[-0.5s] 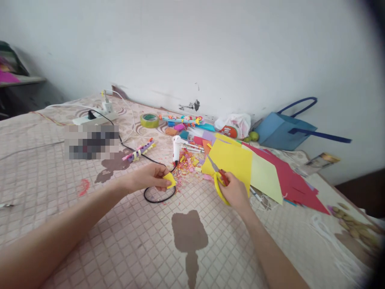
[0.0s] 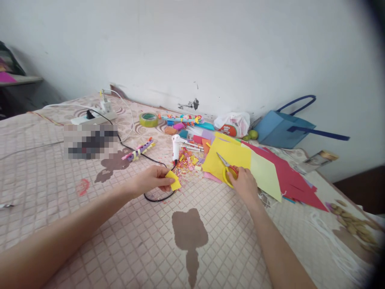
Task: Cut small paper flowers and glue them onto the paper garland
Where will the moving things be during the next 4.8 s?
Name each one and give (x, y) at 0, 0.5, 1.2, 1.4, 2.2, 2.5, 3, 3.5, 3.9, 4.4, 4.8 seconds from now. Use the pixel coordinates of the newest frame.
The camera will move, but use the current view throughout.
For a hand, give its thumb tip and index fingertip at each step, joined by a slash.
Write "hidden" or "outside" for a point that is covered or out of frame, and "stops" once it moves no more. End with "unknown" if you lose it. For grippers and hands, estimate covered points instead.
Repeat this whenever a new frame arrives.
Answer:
small yellow paper piece: (174, 181) (180, 187) (180, 185) (182, 188) (182, 189) (182, 189) (184, 187) (183, 190) stops
left hand: (178, 183)/(175, 186) (184, 185)/(178, 188) (185, 191)/(181, 188) (184, 189)/(180, 188) (178, 193)/(183, 188) (185, 195)/(182, 191) (186, 191)/(182, 191) (187, 192)/(183, 187) (186, 191)/(181, 192) (185, 192)/(182, 191) (188, 195)/(182, 195)
right hand: (230, 172)/(234, 170) (187, 191)/(191, 189) (188, 186)/(188, 188) (186, 189)/(188, 193) (189, 192)/(187, 189) (187, 194)/(186, 190) (186, 190)/(189, 188) (186, 189)/(187, 193) (191, 186)/(188, 194) (187, 190)/(188, 194) (187, 190)/(188, 195)

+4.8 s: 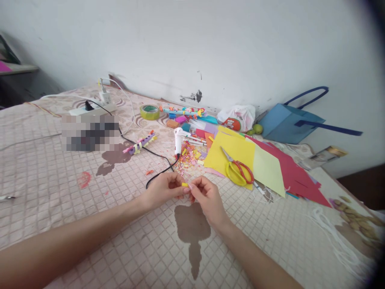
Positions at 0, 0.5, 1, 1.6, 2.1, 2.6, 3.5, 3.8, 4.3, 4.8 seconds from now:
small yellow paper piece: (185, 185) (186, 185) (187, 188) (185, 187) (187, 186) (187, 187) (190, 191) (191, 187) stops
left hand: (191, 190)/(185, 189) (192, 190)/(187, 193) (193, 192)/(189, 195) (193, 192)/(188, 195) (194, 190)/(188, 195) (193, 191)/(187, 195) (192, 188)/(187, 195) (191, 187)/(187, 194) (189, 181)/(187, 194) (191, 184)/(188, 195)

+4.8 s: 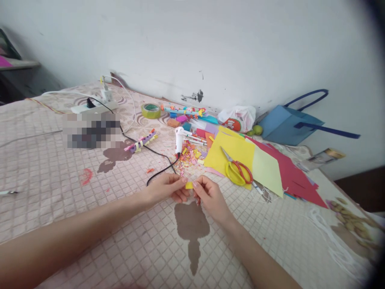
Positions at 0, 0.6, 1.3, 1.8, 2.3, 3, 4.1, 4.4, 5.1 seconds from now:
small yellow paper piece: (189, 185) (187, 188) (187, 189) (182, 198) stops
small yellow paper piece: hidden hidden hidden hidden (213, 169) (209, 169) (189, 178) stops
left hand: (192, 182)/(188, 193) (191, 184)/(184, 192) (187, 188)/(181, 194) (178, 190)/(180, 189) (176, 173)/(177, 177) (176, 174)/(181, 171) (183, 182)/(185, 182) (182, 180)/(185, 181) (188, 182)/(185, 183)
right hand: (193, 183)/(195, 192) (190, 186)/(190, 194) (217, 166)/(216, 168) (215, 162)/(215, 160) (216, 169)/(217, 172) (213, 175)/(211, 171) (197, 189)/(193, 176) (192, 180)/(188, 174) (192, 179)/(192, 184)

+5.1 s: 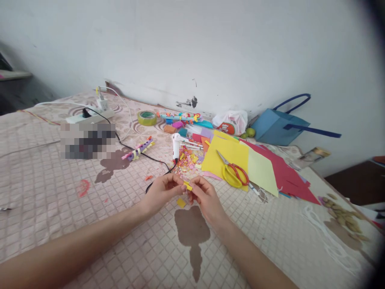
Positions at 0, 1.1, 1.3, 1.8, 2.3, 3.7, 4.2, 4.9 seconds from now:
small yellow paper piece: (188, 185) (185, 187) (185, 187) (185, 189) (185, 187) (194, 185) (186, 198) (185, 195)
left hand: (187, 187)/(184, 189) (190, 191)/(183, 194) (189, 191)/(182, 193) (189, 192)/(183, 196) (188, 191)/(183, 195) (180, 202)/(183, 204) (186, 195)/(185, 197) (186, 195)/(184, 197)
right hand: (190, 185)/(191, 189) (193, 183)/(189, 194) (192, 185)/(188, 194) (192, 185)/(189, 194) (189, 189)/(189, 194) (197, 185)/(201, 192) (189, 199)/(192, 203) (189, 193)/(191, 199)

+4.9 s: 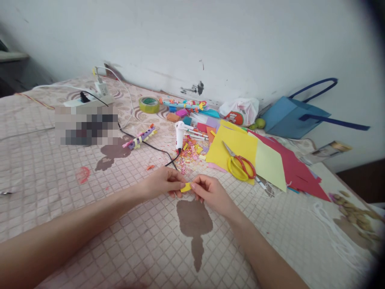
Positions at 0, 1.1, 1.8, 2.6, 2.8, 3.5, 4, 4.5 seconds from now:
scissors with red and yellow handles: (237, 160) (237, 160) (237, 160) (236, 155) (236, 159) (206, 164) (206, 168) (206, 169)
small yellow paper piece: (183, 189) (176, 193) stops
small yellow paper piece: (188, 186) (189, 183) (183, 185) (185, 162) (185, 158) (187, 174) (186, 179) (186, 182)
left hand: (189, 186)/(186, 189) (191, 183)/(183, 190) (189, 190)/(180, 194) (187, 164)/(183, 172) (186, 159)/(183, 166) (190, 174)/(185, 184) (189, 174)/(181, 182) (189, 179)/(182, 184)
right hand: (192, 184)/(194, 190) (193, 179)/(192, 190) (188, 183)/(190, 191) (223, 156)/(227, 160) (234, 163)/(243, 161) (190, 172)/(197, 171) (190, 175)/(197, 175) (190, 176)/(197, 177)

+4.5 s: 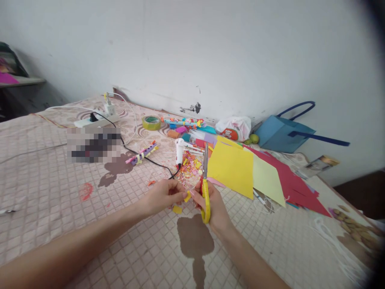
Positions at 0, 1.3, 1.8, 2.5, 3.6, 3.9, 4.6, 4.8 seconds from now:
scissors with red and yellow handles: (206, 185) (205, 188) (205, 192) (192, 202) stops
small yellow paper piece: (187, 197) (186, 197) (180, 177) (175, 167) stops
left hand: (190, 195)/(183, 199) (190, 196)/(183, 199) (181, 175)/(179, 179) (175, 166)/(173, 172) stops
right hand: (190, 191)/(197, 192) (190, 193)/(196, 193) (196, 195)/(195, 196) (186, 205)/(191, 212) (184, 206)/(191, 213) stops

